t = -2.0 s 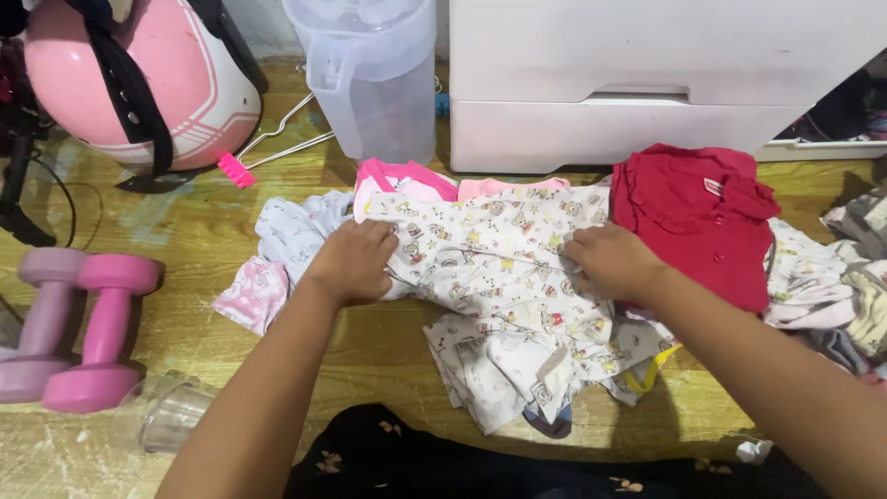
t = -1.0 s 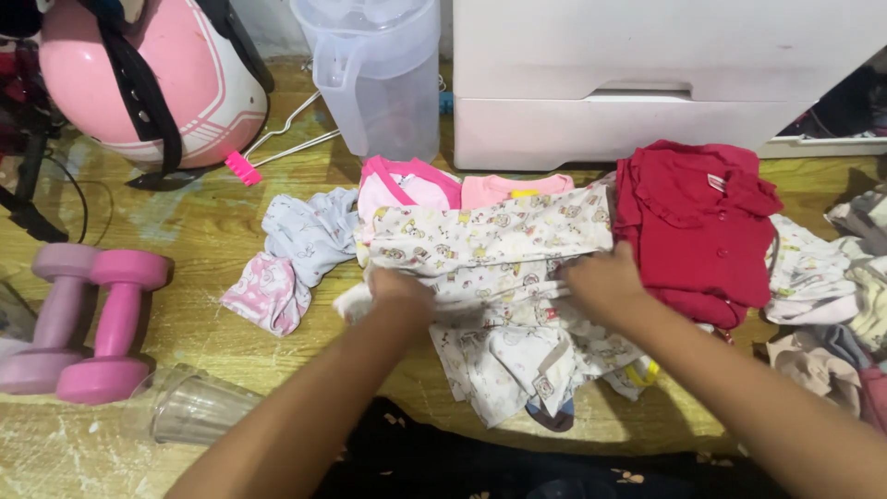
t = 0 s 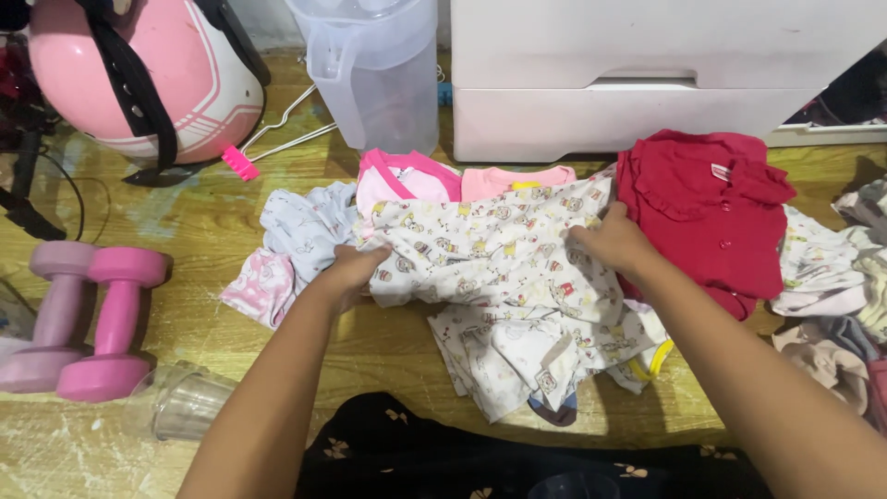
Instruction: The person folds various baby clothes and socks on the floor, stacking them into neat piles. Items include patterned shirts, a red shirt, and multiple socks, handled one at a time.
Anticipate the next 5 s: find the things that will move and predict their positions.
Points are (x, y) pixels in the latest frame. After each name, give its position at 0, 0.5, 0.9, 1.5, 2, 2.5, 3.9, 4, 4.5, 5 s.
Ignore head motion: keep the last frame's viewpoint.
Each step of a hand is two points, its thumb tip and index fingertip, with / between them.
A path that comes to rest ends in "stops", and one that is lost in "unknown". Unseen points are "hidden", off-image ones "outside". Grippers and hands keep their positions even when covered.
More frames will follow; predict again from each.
white cartoon-print baby shirt with yellow collar: (488, 252) (489, 235) (513, 223) (435, 222) (519, 180) (540, 197) (572, 227) stops
white cartoon-print baby shirt with yellow collar and bow: (529, 355) (529, 355) (529, 355) (529, 355) (529, 355) (529, 355) (529, 355) (557, 345) (612, 345) (549, 293)
left hand: (391, 250)/(370, 249) (396, 222)/(403, 214) (429, 226)/(424, 210) (416, 202)/(431, 201) (436, 198)/(466, 197) (481, 195)/(480, 174) (566, 296)/(559, 293) (588, 389)/(589, 340) (483, 214)/(490, 220) (404, 151)/(408, 139)
right hand: (569, 235)/(614, 212) (577, 198)/(595, 184) (581, 166)/(611, 133) (481, 248)/(473, 207) (555, 190)/(533, 179) (559, 208)/(561, 166) (583, 289)/(572, 274) (597, 319)/(588, 313) (600, 277)/(602, 279) (586, 244)/(586, 221)

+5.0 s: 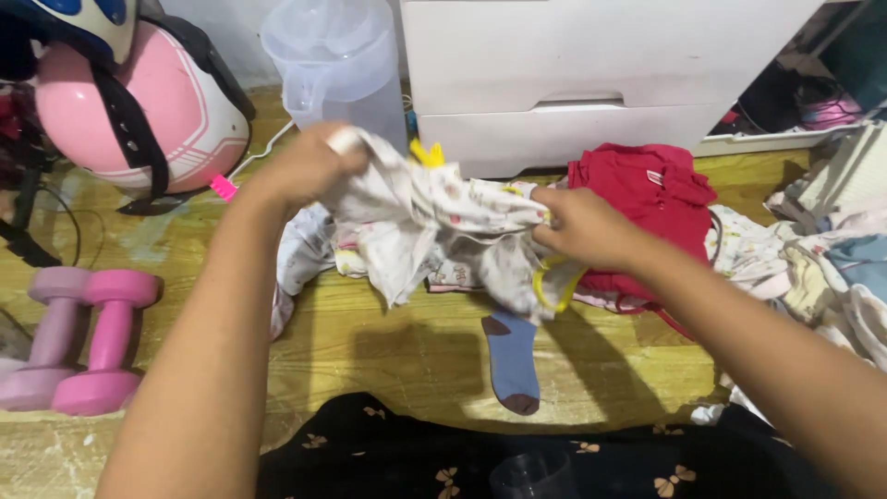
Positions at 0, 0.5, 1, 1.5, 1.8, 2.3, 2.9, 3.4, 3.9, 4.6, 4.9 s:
white cartoon-print baby shirt with yellow collar and bow: (443, 229) (477, 280) (470, 274) (471, 168) (459, 186) (416, 41) (472, 222) (467, 204) (463, 184) (469, 200) (472, 203)
left hand: (371, 159)/(375, 151) (477, 303)/(465, 258) (439, 267)/(444, 245) (345, 164)/(350, 148) (339, 137)/(346, 120) outside (370, 298)/(378, 288) (367, 233)/(373, 233) (390, 206)/(373, 171) (433, 182)/(440, 157) (432, 183)/(434, 173)
right hand: (536, 234)/(536, 214) (522, 314)/(512, 272) (538, 253)/(548, 257) (604, 98)/(607, 97) (619, 105)/(600, 99) outside (613, 275)/(599, 276) (603, 228)/(593, 235) (567, 183)/(597, 157) (487, 188)/(474, 162) (488, 196)/(479, 164)

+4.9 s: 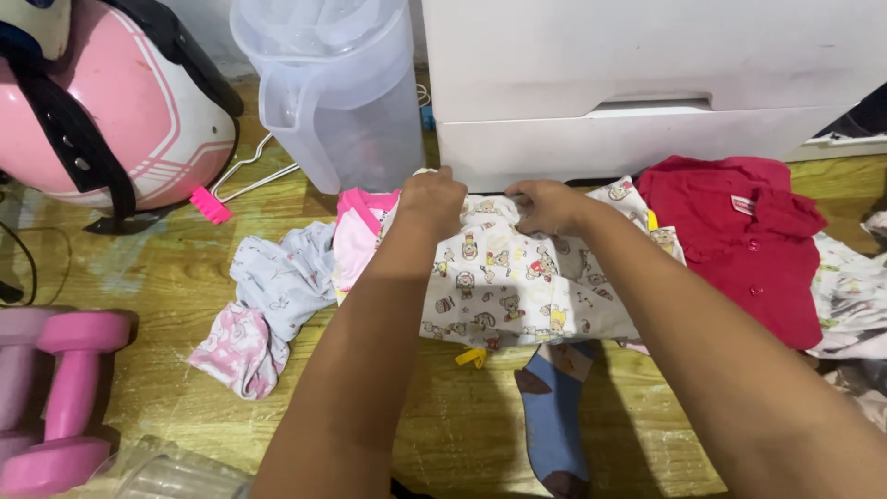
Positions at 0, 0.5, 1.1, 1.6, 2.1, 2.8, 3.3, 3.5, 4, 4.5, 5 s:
white cartoon-print baby shirt with yellow collar and bow: (516, 273) (507, 268) (523, 275) (512, 277) (511, 285) (520, 284) (511, 280) (503, 277) (513, 278) (545, 281) (628, 288)
left hand: (451, 217)/(453, 204) (422, 187)/(437, 165) (394, 234)/(400, 227) (379, 231)/(353, 230) (464, 218)/(473, 174) (488, 257)/(490, 228) (431, 219)/(414, 204) (419, 188)/(401, 196) (406, 243)/(392, 223) (414, 190)/(413, 156) (693, 211)/(660, 192)
right hand: (519, 232)/(507, 190) (544, 207)/(553, 192) (673, 229)/(640, 215) (648, 273)/(631, 237) (508, 247)/(517, 216) (549, 246)/(547, 231) (548, 240)/(552, 218) (505, 242)/(513, 219) (412, 334)/(402, 327) (478, 307)/(483, 301) (689, 329)/(644, 333)

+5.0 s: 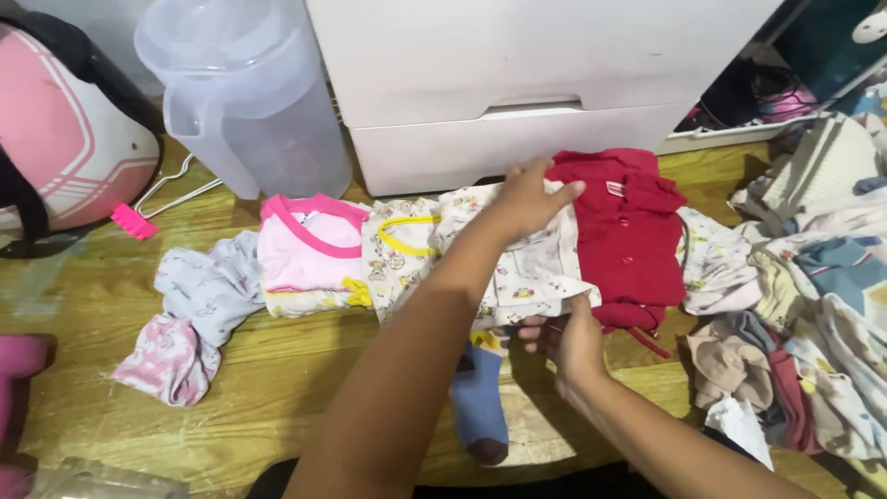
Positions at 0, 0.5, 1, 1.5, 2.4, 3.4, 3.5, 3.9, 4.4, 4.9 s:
white cartoon-print baby shirt with yellow collar and bow: (524, 261) (500, 252) (533, 183) (430, 246) (418, 271) stops
white baby pants with blue and yellow leaf print: (845, 367) (845, 367) (845, 367) (845, 367) (845, 367) (845, 367) (845, 367) (845, 367) (845, 367) (845, 416)
left hand: (570, 189)/(547, 175) (458, 229)/(447, 241) (528, 201)/(524, 191) (394, 255)/(389, 217) (434, 256)/(401, 217) (430, 221)/(394, 183) (441, 196)/(405, 155) (593, 158)/(550, 103) (843, 250)/(813, 189) (846, 368)/(805, 355)
right hand: (577, 293)/(542, 300) (510, 292)/(497, 278) (585, 181)/(539, 171) (492, 213)/(490, 221) (444, 261)/(454, 221) (439, 241)/(463, 197) (442, 235)/(466, 188) (677, 215)/(722, 158) outside (875, 369)/outside

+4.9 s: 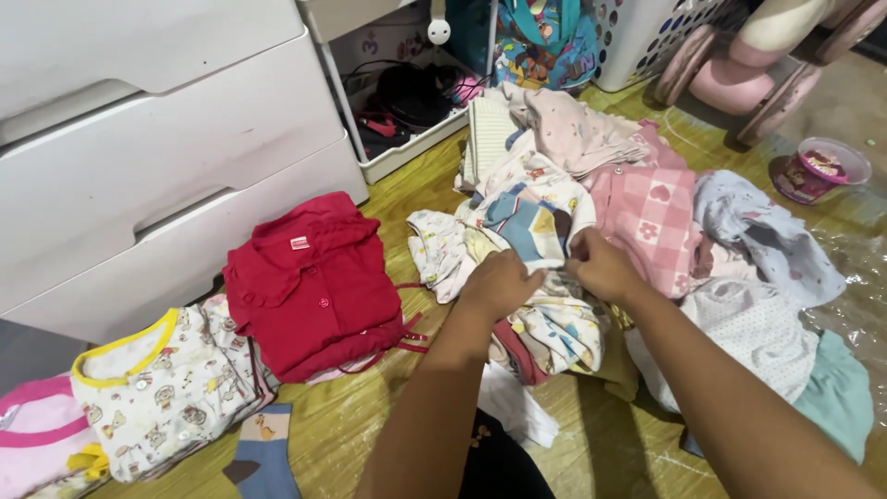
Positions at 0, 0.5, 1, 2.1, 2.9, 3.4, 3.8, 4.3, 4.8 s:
white baby pants with blue and yellow leaf print: (557, 316) (511, 282) (236, 337) (144, 370) (62, 362) outside outside outside outside
left hand: (541, 279)/(521, 281) (495, 237)/(499, 221) (212, 281)/(229, 249) (17, 347)/(27, 350) outside outside outside outside outside
right hand: (565, 266)/(573, 249) (500, 228)/(490, 218) (235, 287)/(228, 280) (135, 275)/(146, 275) (35, 243)/(47, 251) outside outside outside outside

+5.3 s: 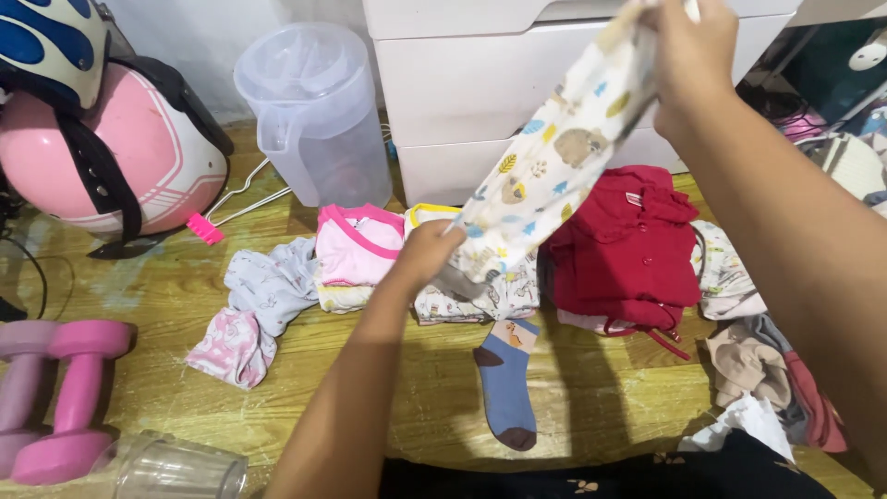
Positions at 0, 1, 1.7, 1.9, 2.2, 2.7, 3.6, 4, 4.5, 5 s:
white baby pants with blue and yellow leaf print: (547, 159) (484, 247) (457, 242) (445, 226) (457, 212) (465, 235) (469, 246) stops
left hand: (463, 232)/(466, 239) (400, 227)/(428, 240) (424, 164)/(438, 163) (401, 188)/(429, 204) (445, 239)/(432, 174) (488, 258)/(481, 218) (495, 266)/(474, 228) (496, 241)/(473, 215) (685, 167)/(656, 147) (867, 338)/(829, 320)
right hand: (652, 10)/(646, 10) (428, 268)/(445, 241) (470, 228)/(459, 220) (459, 219)/(458, 196) (474, 222)/(483, 186) (486, 261)/(487, 219) (489, 270)/(487, 235) (490, 261)/(488, 225) (759, 227)/(738, 215) (875, 326)/(883, 329)

